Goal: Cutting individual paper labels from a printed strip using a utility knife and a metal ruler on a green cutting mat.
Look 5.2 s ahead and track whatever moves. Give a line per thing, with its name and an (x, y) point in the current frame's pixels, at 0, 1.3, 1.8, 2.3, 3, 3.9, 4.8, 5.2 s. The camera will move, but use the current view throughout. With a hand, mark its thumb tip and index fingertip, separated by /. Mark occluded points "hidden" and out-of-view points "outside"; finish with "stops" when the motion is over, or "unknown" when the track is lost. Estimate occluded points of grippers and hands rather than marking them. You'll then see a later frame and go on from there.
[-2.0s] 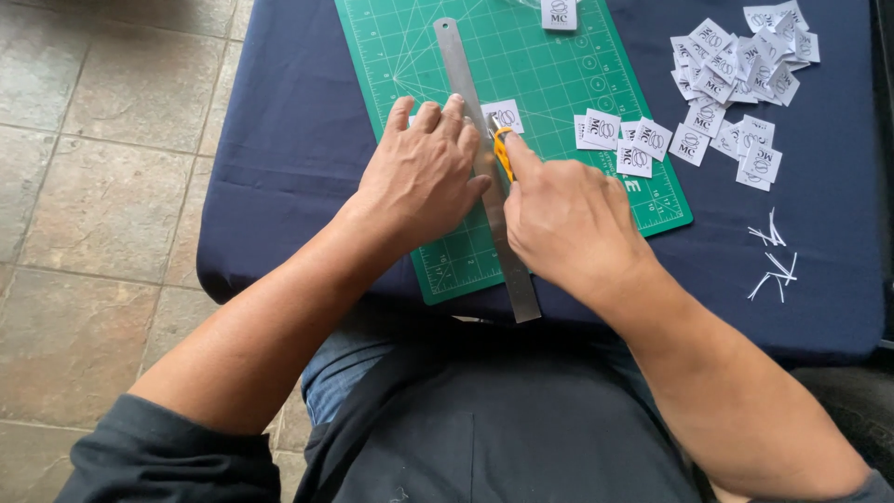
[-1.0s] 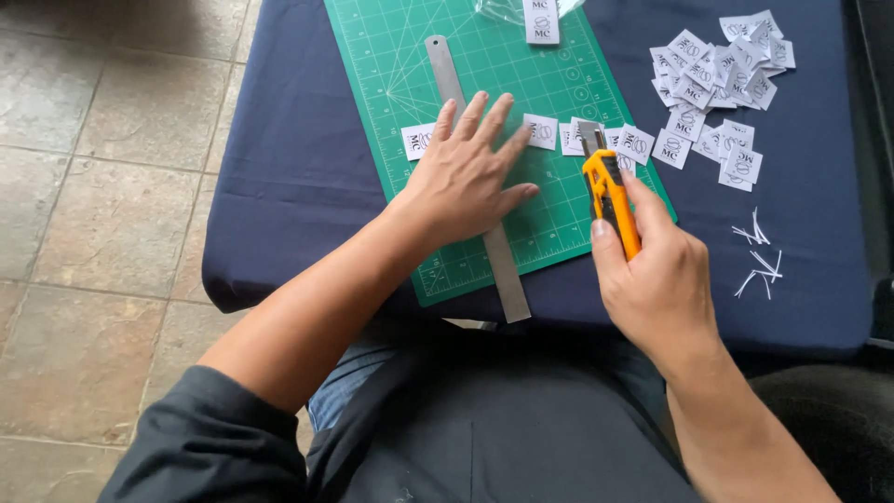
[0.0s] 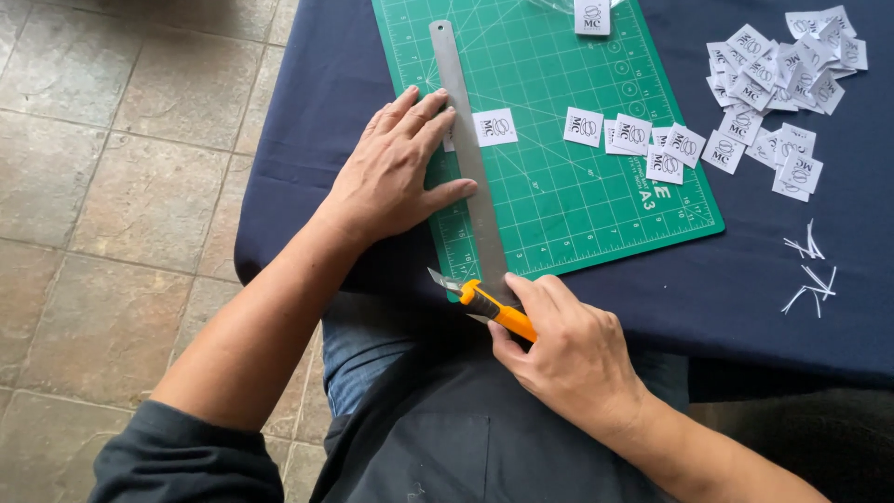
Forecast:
yellow utility knife: (494, 309) (503, 306) (503, 306) (547, 237) (504, 151) (491, 156) (689, 212) (557, 296)
white MC paper label: (494, 127) (495, 126) (495, 126) (495, 126) (495, 126) (495, 126) (549, 137) (601, 150)
left hand: (474, 190)/(453, 111) (478, 185)/(455, 105) (479, 184)/(456, 104) (482, 187)/(456, 107) (476, 195)/(450, 156) (482, 204)/(450, 156) (564, 220)/(532, 148) (478, 103)/(497, 88)
right hand: (498, 323)/(511, 277) (502, 318)/(517, 276) (501, 317)/(518, 276) (546, 267)/(550, 241) (514, 180)/(503, 131) (507, 186)/(492, 147) (677, 238)/(705, 170) (526, 327)/(555, 274)

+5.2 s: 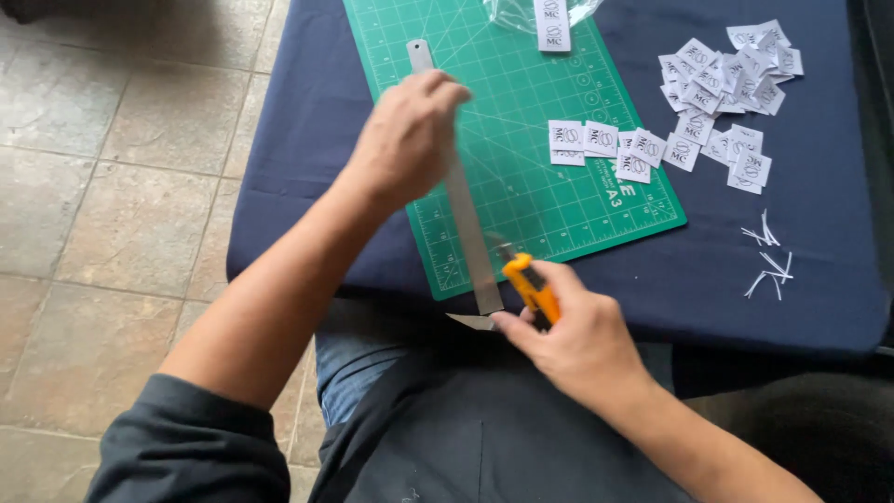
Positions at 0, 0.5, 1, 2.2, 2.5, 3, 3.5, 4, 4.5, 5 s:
yellow utility knife: (531, 288) (530, 254) (653, 259) (652, 273) (617, 280) (553, 314) (536, 327) (536, 326) (535, 325) (543, 320)
metal ruler: (455, 179) (454, 157) (521, 159) (529, 166) (513, 176) (477, 192) stops
white MC paper label: (431, 144) (433, 144) (464, 178) (482, 178) (469, 168) (458, 179) stops
left hand: (450, 114)/(467, 100) (411, 172)/(415, 151) (451, 203)/(458, 172) (468, 190)/(505, 181) (469, 182)/(464, 170) (486, 211)/(465, 144) (485, 212)/(465, 142) (483, 214)/(458, 121) (483, 214)/(461, 130) (483, 215)/(460, 170)
right hand: (504, 318)/(528, 268) (528, 280)/(547, 279) (621, 253)/(623, 250) (617, 272)/(604, 246) (567, 306)/(575, 255) (529, 333)/(537, 282) (522, 333)/(534, 285) stops

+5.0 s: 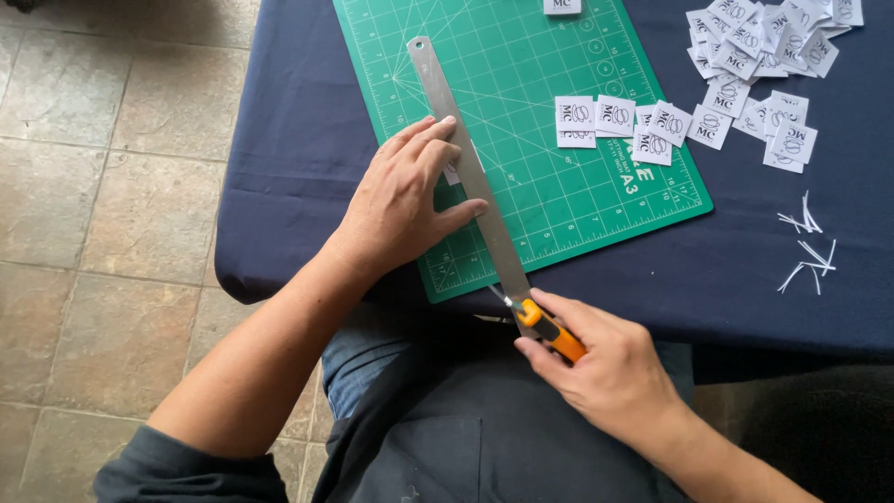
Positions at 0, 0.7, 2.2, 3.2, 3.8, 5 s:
yellow utility knife: (548, 328) (498, 177) (507, 215) (841, 370) (618, 316) (633, 312)
metal ruler: (475, 184) (475, 188) (475, 188) (475, 188) (475, 188) (548, 216)
thin white paper sliver: hidden hidden (489, 158) (788, 219) (774, 230) (774, 230)
left hand: (482, 212)/(455, 163) (482, 214)/(449, 171) (486, 208)/(457, 168) (743, 283)/(768, 212) (570, 176)/(564, 178) (484, 260)/(461, 191)
right hand: (525, 345)/(534, 293) (510, 214)/(496, 149) (528, 254)/(511, 192) (827, 385)/outside (582, 335)/(605, 295) (595, 317)/(591, 296)

